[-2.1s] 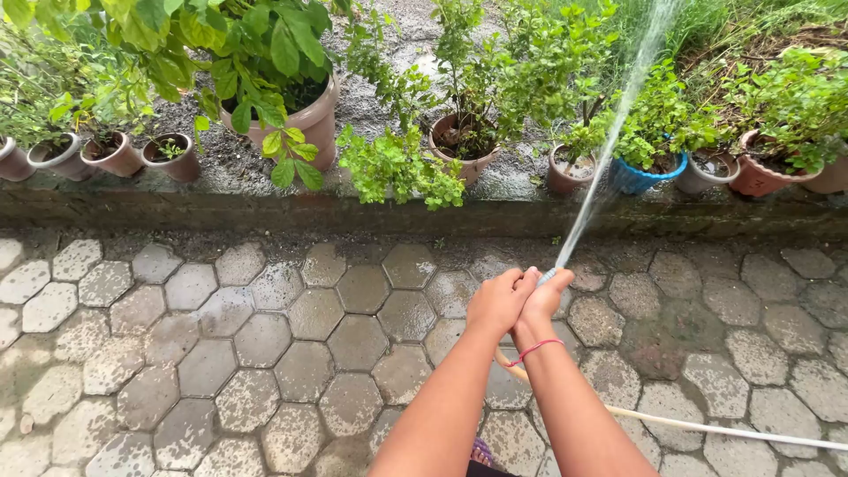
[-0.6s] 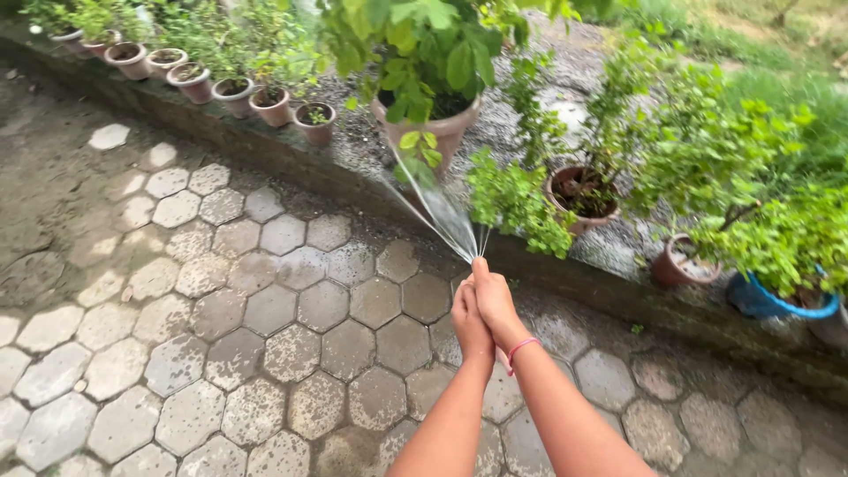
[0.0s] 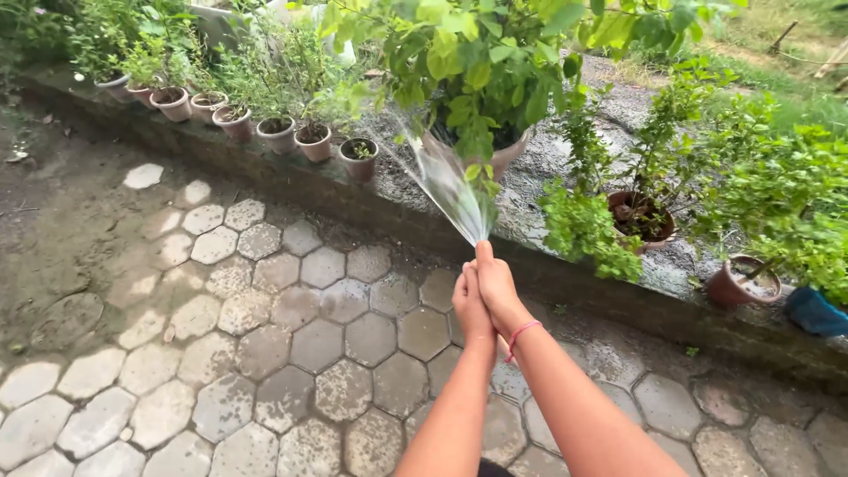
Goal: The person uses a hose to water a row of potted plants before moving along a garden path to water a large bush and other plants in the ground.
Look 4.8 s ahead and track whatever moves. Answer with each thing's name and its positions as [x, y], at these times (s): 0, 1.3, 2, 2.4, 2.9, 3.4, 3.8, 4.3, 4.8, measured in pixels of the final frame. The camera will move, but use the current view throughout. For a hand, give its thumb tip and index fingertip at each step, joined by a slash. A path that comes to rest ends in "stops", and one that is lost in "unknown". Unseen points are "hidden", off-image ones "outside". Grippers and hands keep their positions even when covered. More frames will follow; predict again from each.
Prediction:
pale garden hose: [507, 352] [310, 223] [321, 244] [334, 247] [323, 239] [318, 221] [317, 201] [324, 223] [321, 234]
left hand: [466, 267]/[482, 264] [300, 131]/[312, 153] [344, 160]/[352, 187] [351, 160]/[360, 188] [311, 172]/[329, 191] [301, 166]/[321, 174] [301, 148]/[323, 156] [315, 144]/[332, 160] [325, 151]/[339, 167]
right hand: [482, 242]/[468, 274] [333, 135]/[317, 150] [393, 176]/[374, 187] [394, 171]/[376, 184] [331, 169]/[320, 190] [321, 158]/[312, 182] [307, 131]/[306, 158] [346, 144]/[331, 162] [363, 156]/[345, 171]

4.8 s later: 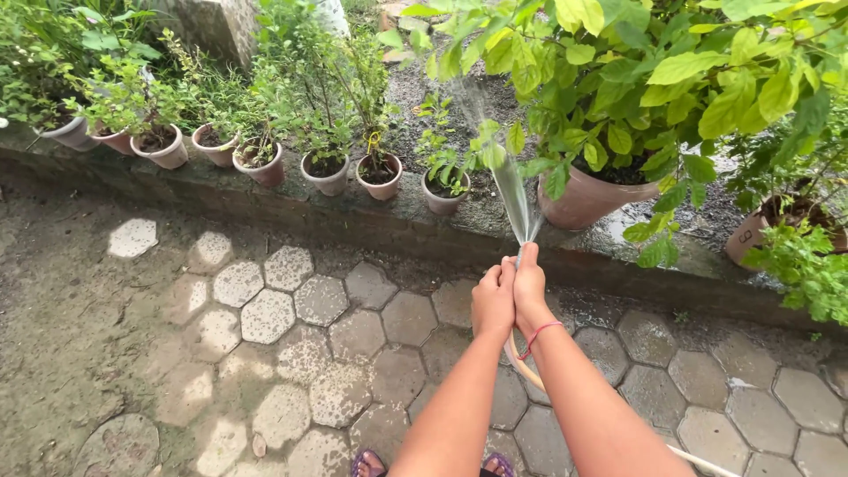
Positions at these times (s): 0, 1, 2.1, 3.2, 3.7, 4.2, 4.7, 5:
pale garden hose: [522, 368] [546, 393] [548, 384] [529, 382] [502, 355] [447, 327] [403, 312] [428, 328]
left hand: [507, 259]/[510, 266] [563, 285]/[558, 300] [587, 283]/[575, 293] [510, 276]/[512, 287] [472, 269]/[488, 285] [420, 251]/[438, 258] [380, 235]/[401, 244] [297, 209]/[323, 222]
right hand: [531, 242]/[506, 263] [585, 273]/[556, 290] [614, 274]/[585, 287] [527, 262]/[508, 284] [487, 255]/[469, 281] [432, 237]/[422, 268] [394, 221]/[382, 250] [304, 190]/[297, 223]

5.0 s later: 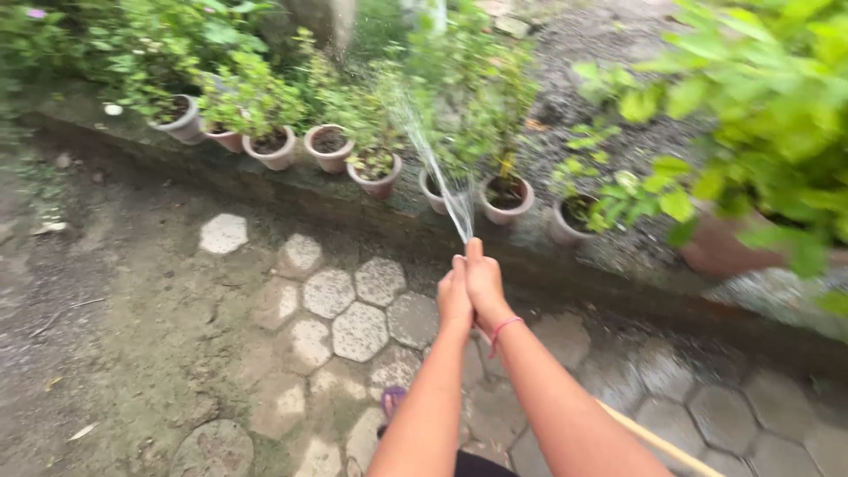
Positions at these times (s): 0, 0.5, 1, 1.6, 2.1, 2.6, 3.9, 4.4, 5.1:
pale garden hose: [633, 427] [291, 239] [352, 284] [366, 318] [387, 365] [408, 385] [403, 381] [389, 358] [393, 358]
left hand: [457, 257]/[474, 269] [268, 149]/[286, 175] [370, 198]/[376, 221] [367, 240]/[376, 260] [400, 275]/[405, 299] [454, 305]/[451, 318] [444, 292]/[444, 306] [388, 261]/[395, 285] [395, 258]/[402, 279]
right hand: [474, 239]/[459, 273] [289, 136]/[272, 167] [412, 203]/[386, 209] [384, 226]/[366, 245] [423, 263]/[404, 283] [489, 307]/[458, 311] [483, 294]/[451, 301] [412, 250]/[392, 267] [422, 247]/[401, 265]

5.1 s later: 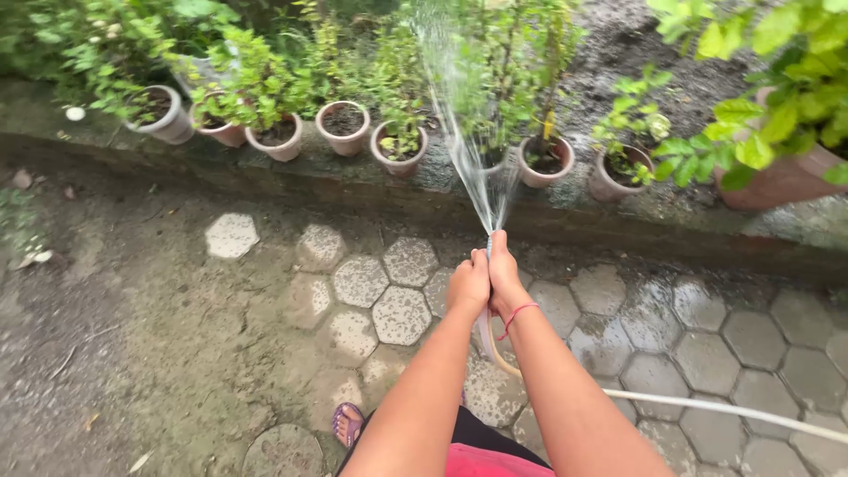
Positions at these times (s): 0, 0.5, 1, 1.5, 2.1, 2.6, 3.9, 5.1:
pale garden hose: [493, 354] [449, 326] [499, 357] [536, 383] [484, 343] [414, 264] [523, 333] [610, 366]
left hand: [477, 248]/[479, 267] [398, 238]/[413, 253] [508, 255]/[505, 274] [586, 287]/[574, 300] [455, 239]/[466, 252] [348, 201]/[373, 198] [572, 212]/[568, 229] [713, 310]/[724, 340]
right hand: [499, 230]/[476, 252] [414, 214]/[401, 242] [536, 241]/[509, 263] [625, 287]/[582, 292] [478, 219]/[460, 244] [349, 176]/[364, 210] [605, 215]/[572, 227] [761, 326]/[704, 319]

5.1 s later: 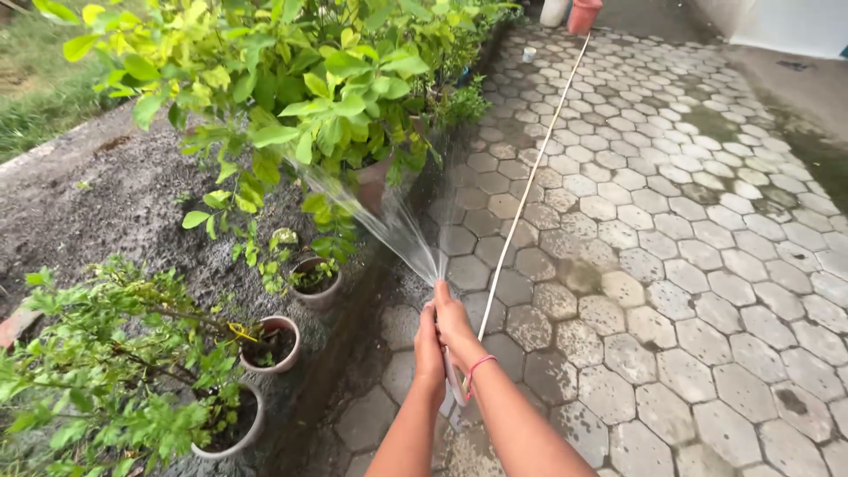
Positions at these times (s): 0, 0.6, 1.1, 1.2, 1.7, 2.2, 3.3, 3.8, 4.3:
pale garden hose: [458, 391] [474, 344] [450, 332] [450, 334] [439, 336] [435, 339] [450, 346] [446, 351] [436, 357]
left hand: [427, 308]/[447, 306] [436, 246]/[454, 267] [421, 238]/[439, 247] [420, 241]/[435, 243] [410, 252]/[428, 253] [414, 251]/[430, 254] [437, 253]/[449, 256] [416, 270]/[434, 273] [412, 272]/[428, 275]
right hand: [440, 282]/[430, 310] [444, 221]/[442, 254] [432, 215]/[424, 243] [434, 220]/[424, 248] [422, 228]/[414, 258] [430, 231]/[415, 259] [458, 237]/[439, 260] [428, 250]/[420, 278] [427, 251]/[415, 276]

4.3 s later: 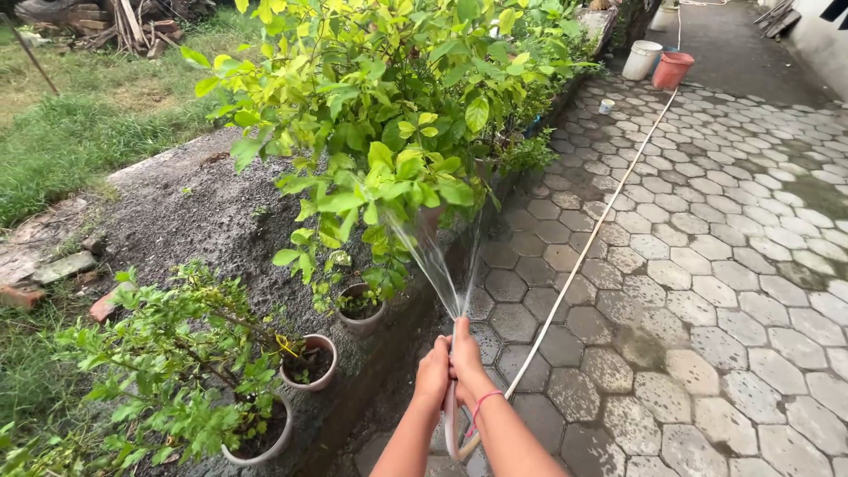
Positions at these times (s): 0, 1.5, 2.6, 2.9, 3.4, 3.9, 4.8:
pale garden hose: [452, 437] [451, 439] [451, 436] [456, 450] [440, 450] [452, 451] [456, 452]
left hand: [442, 338]/[459, 343] [432, 342]/[449, 343] [410, 344]/[428, 341] [411, 356]/[428, 359] [442, 358]/[451, 363] [452, 350]/[462, 354] [452, 350]/[464, 355]
right hand: [462, 317]/[445, 341] [452, 319]/[436, 345] [426, 322]/[417, 354] [425, 333]/[416, 365] [470, 340]/[441, 365] [480, 336]/[457, 359] [478, 334]/[455, 360]

